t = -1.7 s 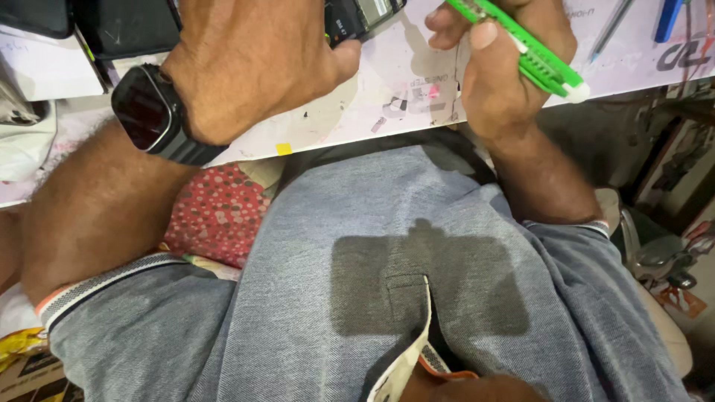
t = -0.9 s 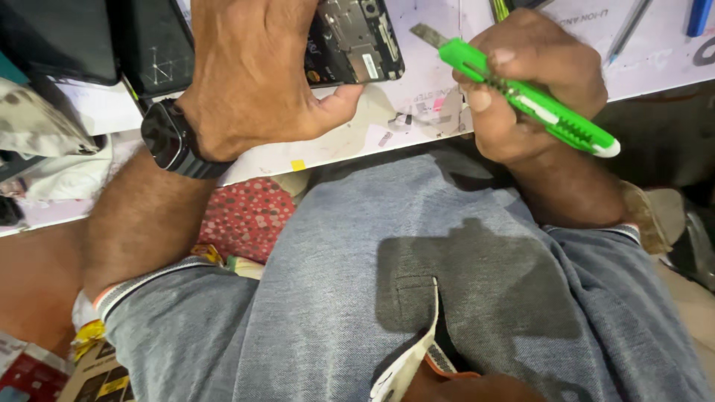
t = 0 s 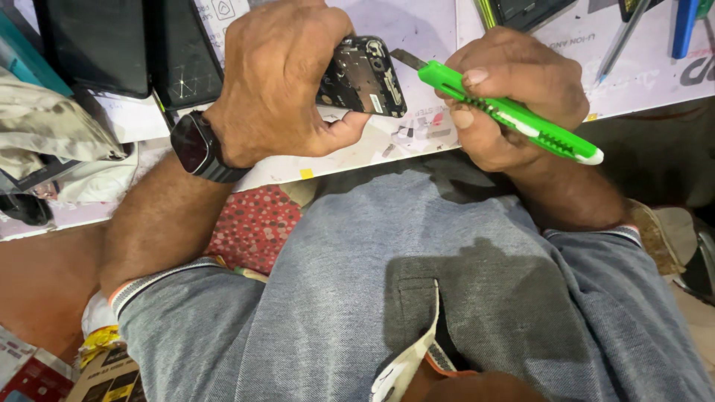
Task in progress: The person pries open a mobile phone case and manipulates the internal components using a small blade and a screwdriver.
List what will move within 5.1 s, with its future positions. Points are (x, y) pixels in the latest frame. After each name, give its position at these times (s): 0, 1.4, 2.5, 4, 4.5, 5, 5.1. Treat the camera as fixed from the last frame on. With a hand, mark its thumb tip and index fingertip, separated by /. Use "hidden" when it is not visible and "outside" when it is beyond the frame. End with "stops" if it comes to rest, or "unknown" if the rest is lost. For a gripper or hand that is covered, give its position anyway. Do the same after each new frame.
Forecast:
opened black smartphone: (349, 76) (352, 71) (347, 76) hidden hidden hidden (330, 72)
green utility knife: (500, 109) (515, 47) (517, 34) (520, 95) (515, 103) (515, 122) (516, 139)
left hand: (358, 102)/(340, 38) (349, 101)/(358, 7) (347, 105)/(356, 22) unknown
right hand: (455, 92)/(478, 74) (479, 43)/(477, 21) (448, 33)/(438, 22) (453, 80)/(471, 55) (447, 88)/(465, 65) (450, 107)/(471, 76) (451, 122)/(472, 89)

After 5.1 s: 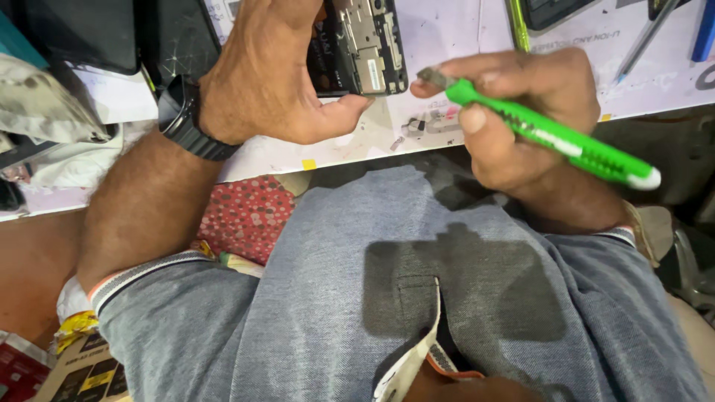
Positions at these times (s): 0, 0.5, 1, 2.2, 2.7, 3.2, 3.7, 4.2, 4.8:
opened black smartphone: (344, 51) (345, 49) (344, 49) (336, 78) (343, 85) (350, 89) (357, 89) (368, 81) (354, 66)
green utility knife: (541, 127) (527, 158) (527, 160) (484, 158) (480, 155) (474, 168) (476, 164) (501, 154) (545, 7)
left hand: (350, 92)/outside (358, 94)/outside (360, 95)/outside (348, 82)/(324, 35) (352, 80)/(325, 48) (346, 76)/(330, 55) (343, 67)/(335, 53) (336, 62)/(354, 34) (342, 71)/(357, 16)
right hand: (472, 107)/(497, 73) (455, 135)/(475, 103) (452, 136)/(475, 105) (414, 125)/(446, 100) (409, 125)/(433, 102) (412, 126)/(447, 111) (414, 125)/(446, 107) (429, 91)/(446, 74) (479, 8)/outside

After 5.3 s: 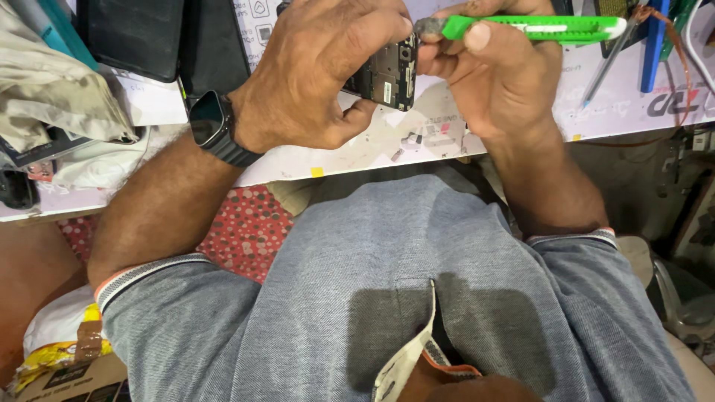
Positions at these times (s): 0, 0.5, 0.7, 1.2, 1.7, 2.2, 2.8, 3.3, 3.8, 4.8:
opened black smartphone: (378, 76) (379, 74) (380, 73) (386, 73) (386, 68) (373, 59) (380, 58) (379, 58) (381, 56) (370, 48)
green utility knife: (523, 28) (510, 22) (506, 20) (508, 19) (507, 24) (532, 108) (522, 112) (521, 115) (548, 79) (528, 91)
left hand: (363, 85)/(393, 30) (367, 85)/(396, 32) (372, 87)/(397, 27) (377, 89)/(404, 32) (375, 91)/(406, 28) (377, 90)/(393, 12) (386, 89)/(401, 14) (387, 87)/(401, 13) (376, 83)/(397, 9) (361, 81)/outside
right hand: (480, 28)/(469, 21) (480, 25)/(456, 30) (480, 24)/(453, 33) (477, 25)/(456, 31) (481, 21)/(460, 27) (464, 82)/(494, 60) (452, 89)/(485, 62) (450, 87)/(483, 62) (470, 54)/(487, 35) (463, 57)/(488, 45)

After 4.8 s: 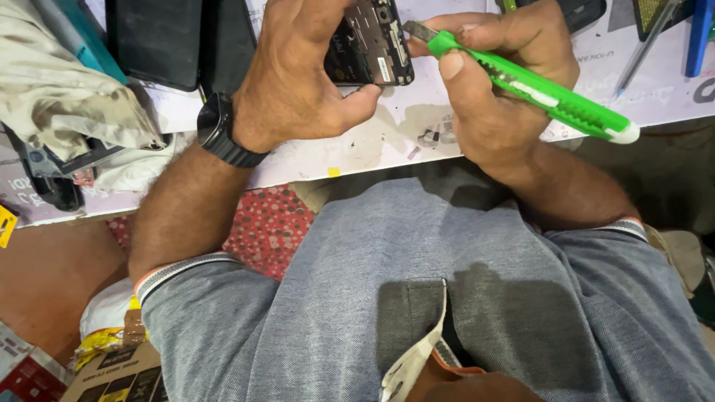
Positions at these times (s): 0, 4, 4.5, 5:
opened black smartphone: (360, 47) hidden hidden (337, 71)
green utility knife: (525, 84) hidden hidden (517, 107)

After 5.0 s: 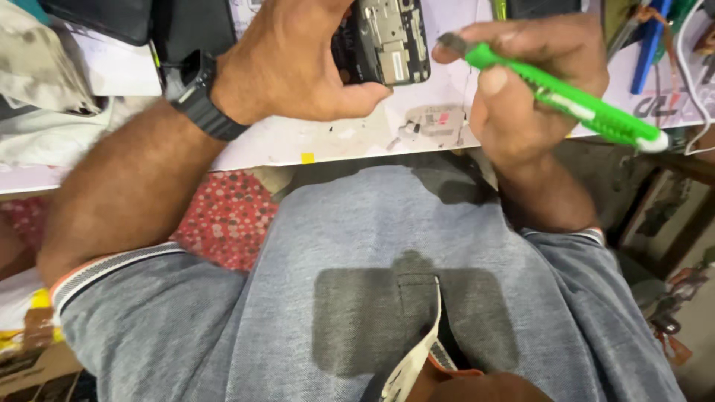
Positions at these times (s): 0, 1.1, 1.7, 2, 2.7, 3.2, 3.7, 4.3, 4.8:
opened black smartphone: (371, 45) (375, 54) (392, 78) (392, 78) (401, 79) (403, 80) (406, 68) (398, 46) (384, 37)
green utility knife: (556, 94) (521, 129) (524, 130) (521, 128) (526, 130) (520, 139) (534, 128) (568, 11) (563, 33)
left hand: (370, 88)/outside (396, 76)/(376, 8) (394, 79)/(376, 47) (394, 78)/(374, 48) (399, 76)/(387, 47) (396, 74)/(387, 46) (401, 70)/(396, 34) (393, 63)/outside (390, 71)/outside
right hand: (490, 64)/(515, 36) (446, 99)/(469, 71) (444, 92)/(473, 69) (444, 95)/(467, 70) (446, 93)/(470, 72) (443, 99)/(464, 77) (445, 80)/(474, 62) (481, 13)/outside (459, 17)/(482, 1)

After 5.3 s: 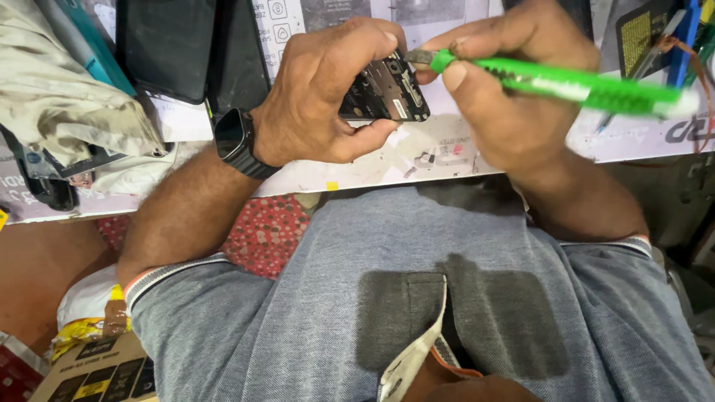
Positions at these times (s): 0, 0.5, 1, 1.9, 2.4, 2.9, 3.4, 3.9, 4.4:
opened black smartphone: (378, 92) (375, 89) (380, 91) (379, 81) (382, 74) (387, 80) (386, 74) (382, 74) (387, 77)
green utility knife: (554, 82) (556, 63) (548, 30) (559, 63) (555, 57) (561, 79) (560, 93) (565, 92) (563, 86)
left hand: (389, 115)/(381, 45) (391, 115)/(383, 42) (398, 114)/(388, 39) (387, 111)/(381, 24) (388, 111)/(389, 24) (391, 114)/(395, 27) (391, 115)/(396, 18) (397, 111)/(389, 26) (402, 114)/(394, 31)
right hand: (451, 66)/(467, 52) (453, 56)/(461, 51) (464, 48)/(460, 33) (462, 55)/(475, 44) (470, 55)/(479, 35) (472, 73)/(488, 56) (471, 82)/(491, 66) (470, 85)/(490, 63) (467, 76)/(494, 49)

